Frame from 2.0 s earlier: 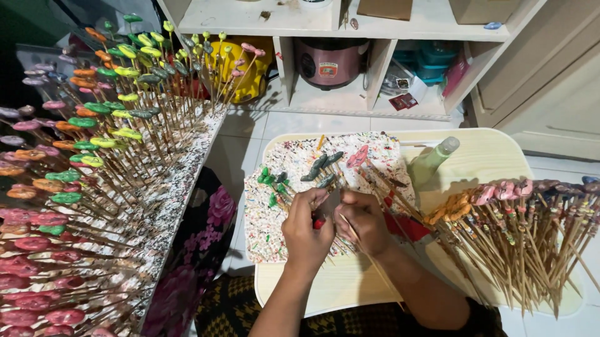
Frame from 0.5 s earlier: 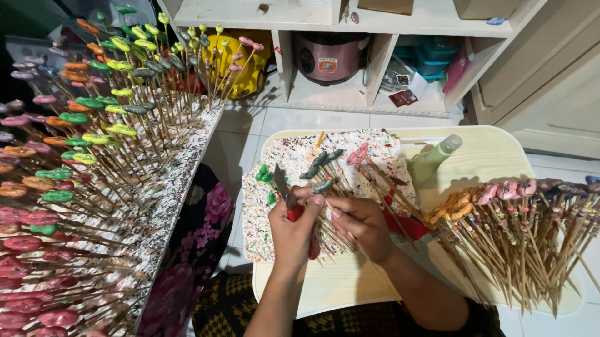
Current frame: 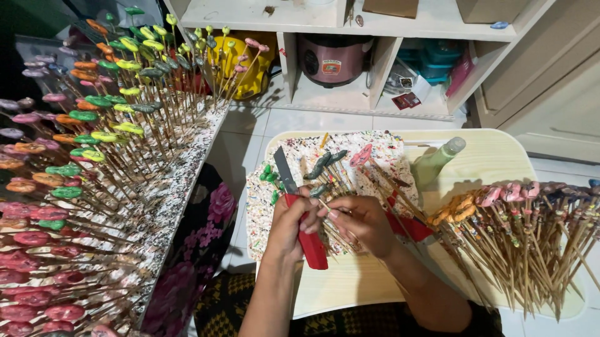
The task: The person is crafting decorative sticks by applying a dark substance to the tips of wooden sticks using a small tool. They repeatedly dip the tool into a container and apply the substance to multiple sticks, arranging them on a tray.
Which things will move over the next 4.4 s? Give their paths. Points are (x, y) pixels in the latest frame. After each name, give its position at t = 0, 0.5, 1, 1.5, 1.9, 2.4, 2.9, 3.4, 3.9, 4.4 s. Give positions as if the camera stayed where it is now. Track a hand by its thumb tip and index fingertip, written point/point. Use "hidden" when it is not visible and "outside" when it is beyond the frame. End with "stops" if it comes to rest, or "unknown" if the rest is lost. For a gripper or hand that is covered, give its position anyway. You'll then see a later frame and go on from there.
red-handled knife: (298, 208) (298, 206) (308, 208) (313, 207) (340, 211) (314, 213) (309, 213) (317, 202) (313, 212) (284, 201)
wooden stick with dark gray tip: (351, 234) (349, 230) (353, 227) (358, 223) (365, 223) (365, 223) (361, 225) (362, 222) (363, 213) (357, 209)
left hand: (315, 201)/(308, 194) (314, 198)/(307, 195) (320, 201)/(317, 201) (326, 204)/(326, 200) (343, 216)/(340, 210) (326, 199)/(326, 198) (320, 198)/(316, 195) (323, 197)/(314, 190) (328, 197)/(318, 191) (305, 189)/(296, 184)
right hand: (332, 214)/(327, 208) (330, 212)/(325, 211) (332, 207)/(325, 212) (338, 201)/(336, 214) (346, 201)/(343, 209) (349, 192)/(340, 194) (350, 190)/(340, 190) (354, 186)/(341, 188) (363, 182)/(349, 182) (346, 185)/(348, 174)

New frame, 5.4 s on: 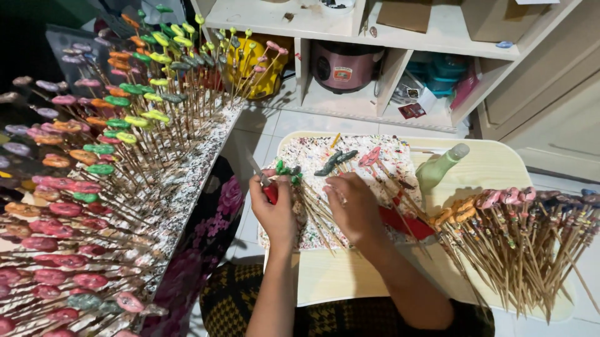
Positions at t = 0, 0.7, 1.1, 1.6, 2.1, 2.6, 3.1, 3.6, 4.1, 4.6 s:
red-handled knife: (268, 189) (273, 192) (272, 191) (272, 191) (280, 187) (277, 189) (306, 194) (325, 199) stops
wooden stick with dark gray tip: (322, 208) (320, 212) (322, 209) (323, 209) (325, 210) (341, 206) (367, 209) (383, 213) stops
left hand: (286, 178)/(275, 171) (281, 179)/(272, 175) (280, 178)/(272, 174) (279, 178)/(270, 175) (288, 180)/(278, 175) (286, 176)/(278, 174) (310, 192)/(310, 176) (326, 201)/(328, 174) stops
right hand: (327, 191)/(328, 183) (308, 191)/(308, 190) (307, 190)/(308, 192) (307, 191)/(310, 197) (308, 191)/(307, 196) (321, 179)/(312, 182) (348, 176)/(332, 183) (354, 189)/(349, 193) (354, 191)/(345, 200) (353, 190)/(341, 201)

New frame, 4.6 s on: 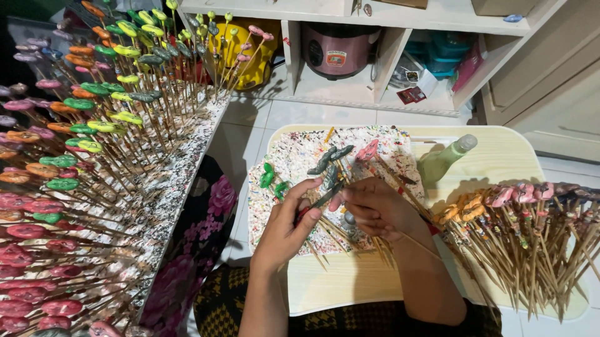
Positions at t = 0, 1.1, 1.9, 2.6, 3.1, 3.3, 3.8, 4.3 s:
wooden stick with dark gray tip: (382, 217) (379, 216) (377, 218) (363, 231) (368, 226) (364, 233) stops
left hand: (318, 210)/(319, 183) (317, 211)/(317, 185) (320, 210)/(322, 177) (322, 204)/(313, 182) (317, 208)/(317, 178) (324, 203)/(317, 183) (318, 206)/(314, 185) (318, 208)/(311, 162)
right hand: (348, 193)/(335, 206) (345, 194)/(339, 210) (348, 194)/(339, 203) (331, 206)/(324, 212) (343, 198)/(337, 210) (331, 207)/(327, 215) (330, 214)/(324, 209) (330, 214)/(323, 204)

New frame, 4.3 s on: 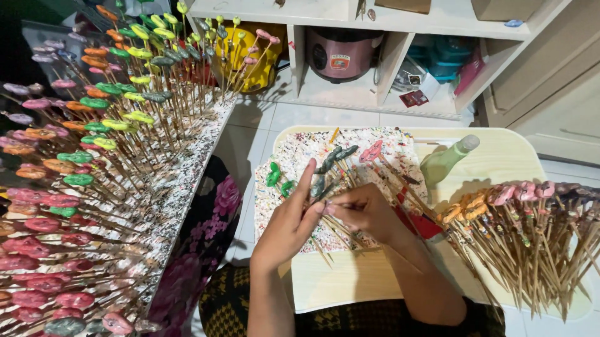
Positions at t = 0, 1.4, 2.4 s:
red-handled knife: (318, 198) (320, 195) (330, 158)
wooden stick with dark gray tip: (369, 229) (360, 221) (363, 209)
left hand: (321, 206)/(314, 161) (340, 204)/(314, 168) (342, 155)/(334, 148)
right hand: (332, 212)/(326, 203) (333, 198)/(328, 194) (344, 167)/(331, 157)

